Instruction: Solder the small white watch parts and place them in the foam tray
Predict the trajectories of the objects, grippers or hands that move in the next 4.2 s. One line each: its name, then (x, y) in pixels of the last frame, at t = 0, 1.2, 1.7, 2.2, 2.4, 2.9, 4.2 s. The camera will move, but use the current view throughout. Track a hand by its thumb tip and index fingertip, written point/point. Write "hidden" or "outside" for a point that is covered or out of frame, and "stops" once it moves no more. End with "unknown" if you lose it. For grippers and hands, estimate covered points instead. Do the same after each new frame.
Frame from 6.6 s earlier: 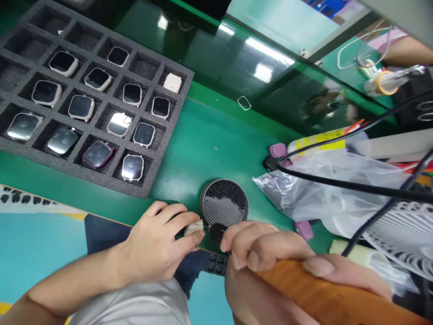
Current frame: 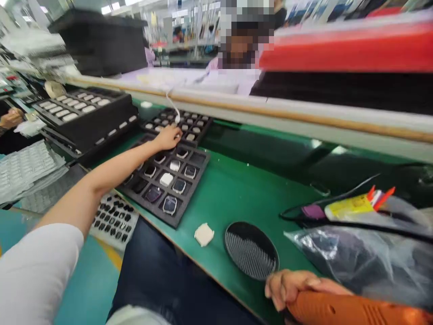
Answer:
orange electric screwdriver: hidden (306, 254) (333, 271) (339, 269) (285, 254) (266, 257) hidden
small white watch case: (204, 235) (213, 267) (213, 271) (215, 271) (217, 277) (219, 282) (221, 282)
left hand: (183, 140)/(181, 136) (209, 256)/(214, 254) (212, 257)/(221, 256) (213, 263)/(223, 260) (214, 263)/(221, 259) stops

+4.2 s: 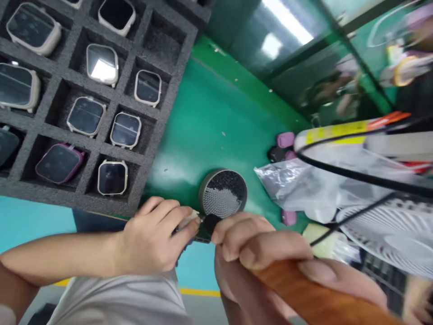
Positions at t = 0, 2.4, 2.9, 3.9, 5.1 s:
orange electric screwdriver: hidden hidden outside (369, 317) (268, 273)

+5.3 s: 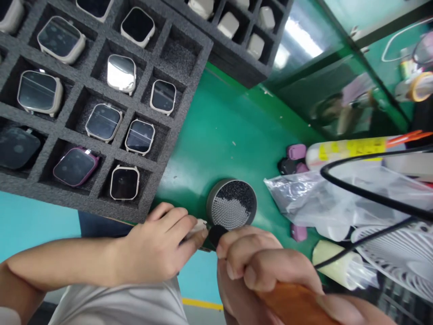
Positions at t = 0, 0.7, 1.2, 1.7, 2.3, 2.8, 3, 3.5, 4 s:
orange electric screwdriver: (288, 304) outside outside outside (306, 299) hidden outside (318, 296) (295, 259)
small white watch case: (197, 228) (194, 224) (193, 224) (196, 224) (198, 226) (197, 231) (220, 314) (212, 13) outside
foam tray of dark-screened watches: (85, 99) (85, 99) (85, 99) (85, 99) (85, 99) (85, 99) (85, 99) (85, 99) (99, 96)
left hand: (193, 241)/(203, 232) (185, 239)/(208, 229) (193, 239)/(209, 230) (192, 244)/(205, 231) (194, 239)/(204, 229) (201, 244)/(206, 230) (209, 266)/(211, 231) (202, 20)/(184, 15) outside

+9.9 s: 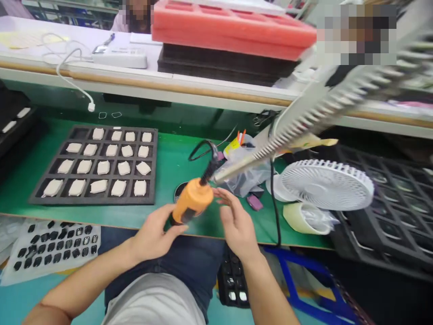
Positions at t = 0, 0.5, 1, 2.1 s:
orange electric screwdriver: (191, 200) (168, 166) stops
round black screw dish: (181, 191) (193, 196) (198, 194) (191, 195)
left hand: (185, 224)/(185, 215) (170, 195)/(166, 188) stops
right hand: (212, 213)/(211, 193) (181, 202)/(195, 179) (182, 201)/(195, 180) (178, 201)/(190, 179)

